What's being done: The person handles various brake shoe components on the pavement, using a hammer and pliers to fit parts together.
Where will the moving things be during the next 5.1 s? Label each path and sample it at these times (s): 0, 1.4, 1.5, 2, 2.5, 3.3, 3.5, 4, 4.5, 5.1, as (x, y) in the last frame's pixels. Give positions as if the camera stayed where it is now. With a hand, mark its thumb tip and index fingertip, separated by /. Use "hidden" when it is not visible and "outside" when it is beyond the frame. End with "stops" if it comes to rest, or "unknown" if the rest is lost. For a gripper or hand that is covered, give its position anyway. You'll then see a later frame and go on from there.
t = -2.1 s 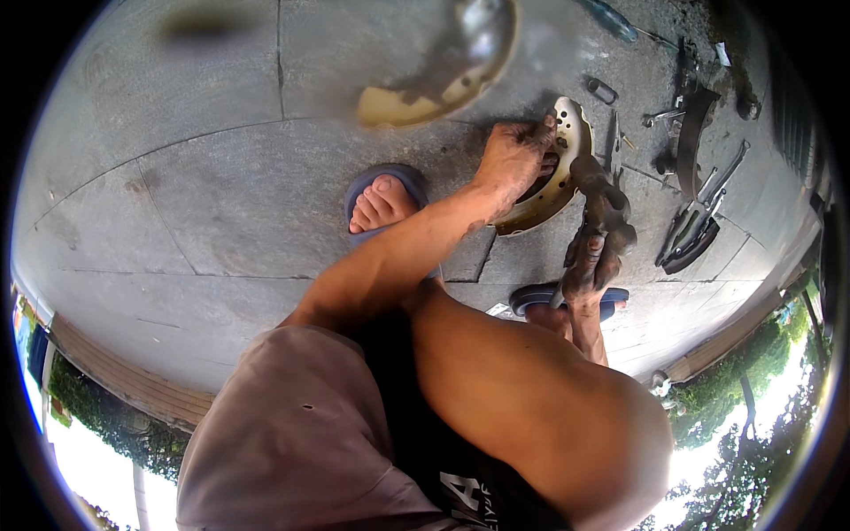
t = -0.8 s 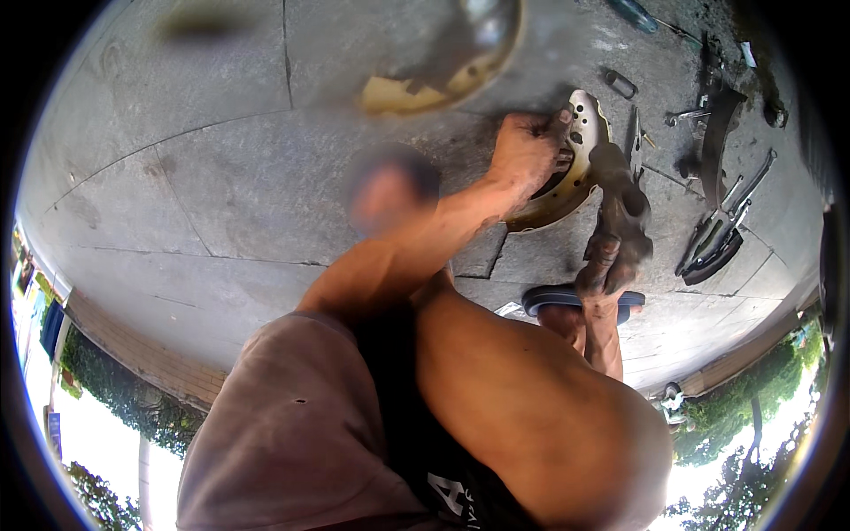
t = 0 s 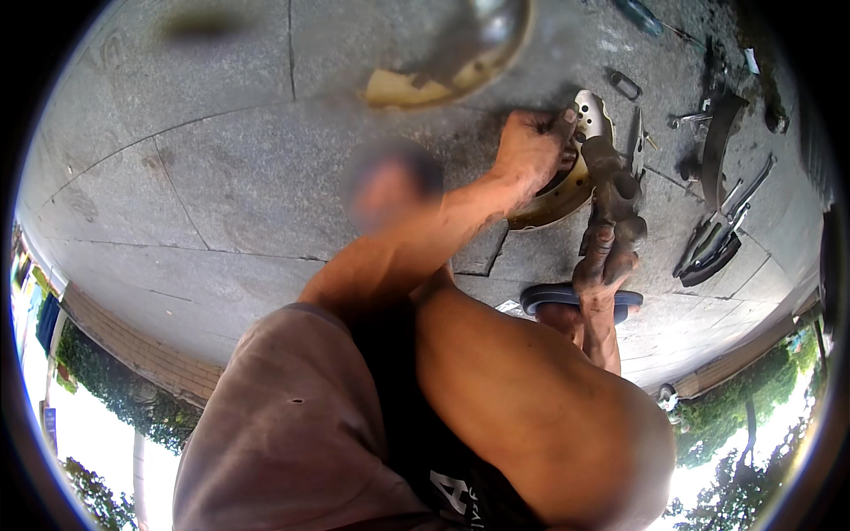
ball-peen hammer: (612, 196) (621, 189) (611, 179) (610, 175) (678, 216) (606, 189) (612, 189) (598, 186) (663, 204) (652, 216)
right hand: (602, 222)/(600, 209) (608, 223)/(608, 203) (604, 220)/(606, 201) (614, 216)/(614, 194) (674, 246)/(669, 230) (604, 220)/(603, 207) (608, 219)/(608, 203) (602, 223)/(607, 208) (657, 227)/(658, 221) (618, 216)/(651, 209)

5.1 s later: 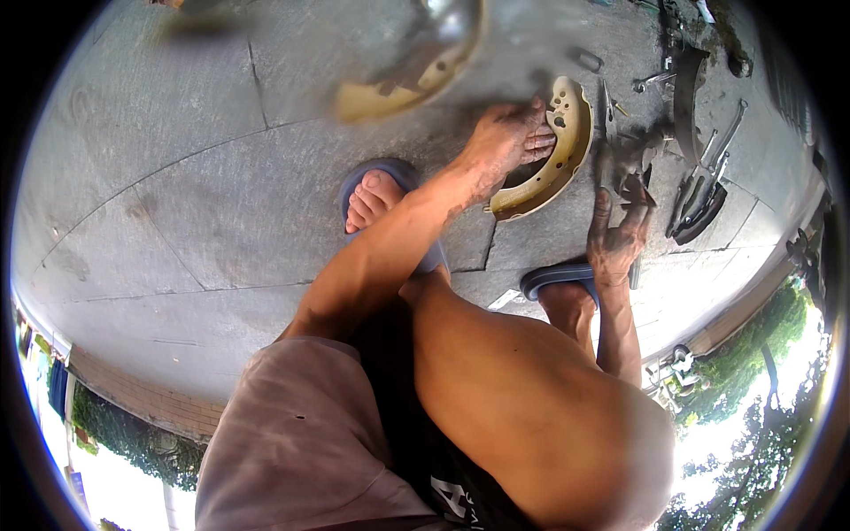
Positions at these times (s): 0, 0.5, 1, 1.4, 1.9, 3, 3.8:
ball-peen hammer: (632, 179) (665, 177) (665, 177) (665, 177) (665, 177) (665, 177) (656, 166)
yellow brake shoe: (567, 157) (570, 161) (575, 167) (568, 183) (559, 179) (565, 173) (566, 152)
left hand: (540, 100)/(547, 120) (566, 154)/(569, 141) (561, 174)/(579, 147) (569, 164)/(579, 144) (547, 150)/(559, 131) (555, 146)/(562, 124) (553, 95)/(553, 100)
right hand: (599, 186)/(630, 174) (560, 166)/(590, 156) (574, 172)/(599, 155) (586, 164)/(589, 149) (576, 153)/(578, 136) (587, 148)/(587, 135) (635, 189)/(648, 184)

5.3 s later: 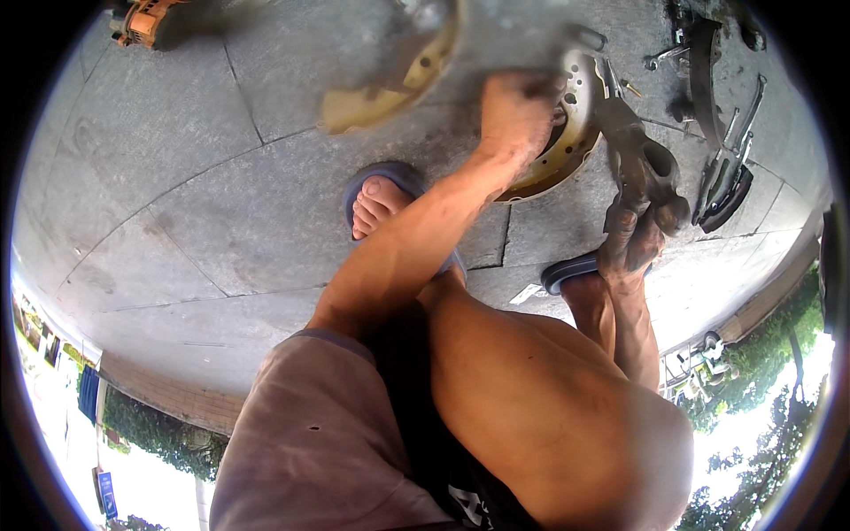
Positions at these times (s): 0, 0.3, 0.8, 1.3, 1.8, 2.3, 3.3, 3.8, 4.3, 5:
ball-peen hammer: (643, 170) (627, 151) (617, 143) (667, 140) (665, 142) (684, 160) (688, 141) stops
left hand: (562, 81)/(562, 89) (565, 81)/(565, 90) (567, 83)/(567, 91) (559, 102)/(561, 87) (553, 110)/(561, 90) (563, 104)/(567, 90) (556, 90)/(559, 91) (523, 92)/(521, 97) (294, 109)/(283, 101) (396, 18)/(391, 49)
right hand: (623, 206)/(637, 163) (614, 189)/(635, 158) (617, 188)/(641, 153) (658, 170)/(664, 164) (656, 164)/(668, 165) (671, 172)/(687, 169) (780, 237)/(786, 238) (700, 81)/(699, 65) (673, 25)/(667, 8) (702, 72)/(701, 59)

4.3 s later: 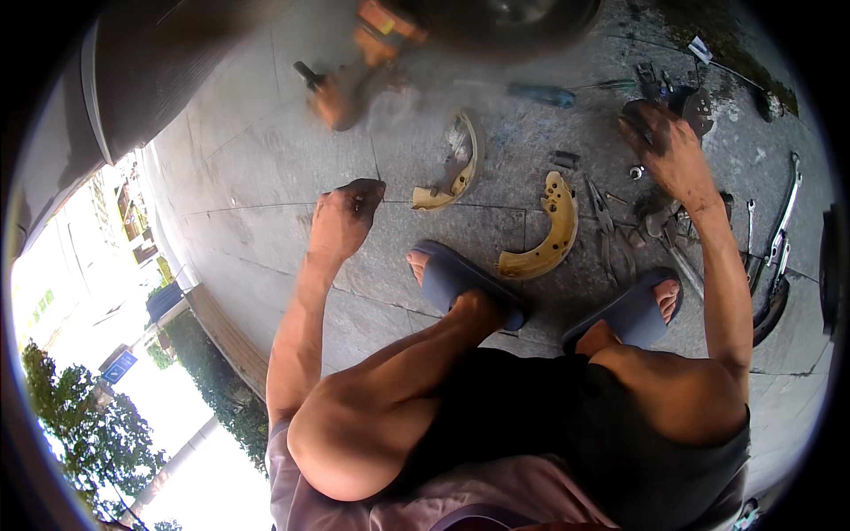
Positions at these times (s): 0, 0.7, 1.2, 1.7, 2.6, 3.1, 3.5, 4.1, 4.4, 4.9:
dark worn brake shoe: (687, 113) (687, 113) (692, 142) (692, 131) (737, 183) stops
left hand: (384, 192)/(383, 186) (457, 147)/(456, 166) (459, 142)/(460, 158) (461, 143)/(456, 164) (467, 145)/(463, 163) (467, 148)/(462, 167) (464, 149)/(460, 166) (463, 150)/(461, 167) (465, 149)/(463, 166) (453, 149)/(449, 169)
right hand: (631, 130)/(635, 114) (669, 167)/(674, 155) (704, 157)/(715, 156) (680, 158)/(700, 159) (618, 21)/(617, 4) (549, 33)/(544, 33) (526, 12)/(523, 13) outside outside outside

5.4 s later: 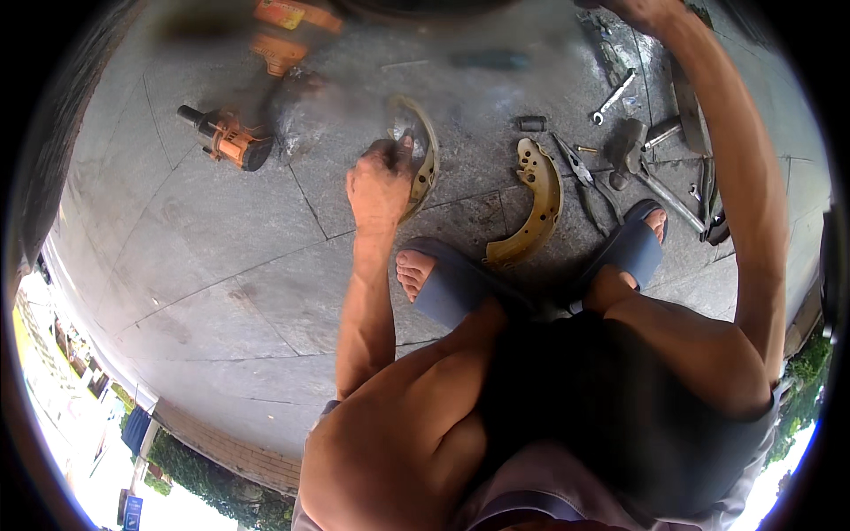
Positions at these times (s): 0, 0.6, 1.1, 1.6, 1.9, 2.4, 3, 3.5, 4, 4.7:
yellow brake shoe: (428, 159) (428, 159) (428, 159) (428, 159) (428, 159) (455, 151) (430, 186) (430, 180) (425, 185) (413, 186)
left hand: (409, 141)/(401, 155) (505, 197)/(499, 185) (431, 146)/(400, 142) (429, 134)/(393, 133) (432, 137)/(397, 134) (456, 153)/(433, 141) (388, 135)/(456, 132) (395, 132)/(444, 134) (388, 135)/(444, 138) (358, 148)/(433, 123)
right hand: outside (588, 167)/(597, 169) (571, 107)/(577, 93) (552, 90)/(558, 82) (561, 86)/(563, 84) (596, 90)/(605, 73) (564, 141)/(567, 122) (556, 148)/(559, 130) (558, 148)/(561, 129) (457, 210)/(467, 194)

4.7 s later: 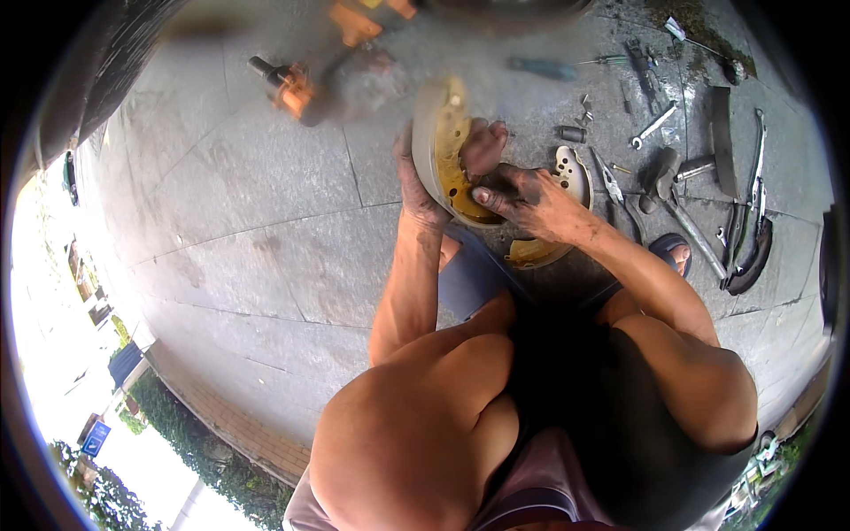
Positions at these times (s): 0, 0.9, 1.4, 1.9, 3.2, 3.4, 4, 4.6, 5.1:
yellow brake shoe: (441, 157) (485, 168) stops
brake adjuster strut with spring: (643, 76) (643, 76) (635, 73) (653, 130) (631, 134) (631, 132) (600, 165) (614, 176) (614, 173)
left hand: (398, 123)/(470, 115) (378, 140)/(363, 137) (486, 116)/(479, 110) (626, 112)/(622, 117) (576, 107)/(581, 144) (575, 107)/(583, 142) (560, 163)/(532, 118) (615, 206)/(600, 161) (623, 206)/(605, 168)
right hand: (479, 196)/(493, 188) (495, 177)/(503, 161) (634, 86)/(646, 76) (665, 155)/(671, 129) (650, 155)/(657, 116) (652, 156)/(658, 117) (648, 159)/(620, 142) (645, 177)/(623, 145) (644, 174)/(623, 145)

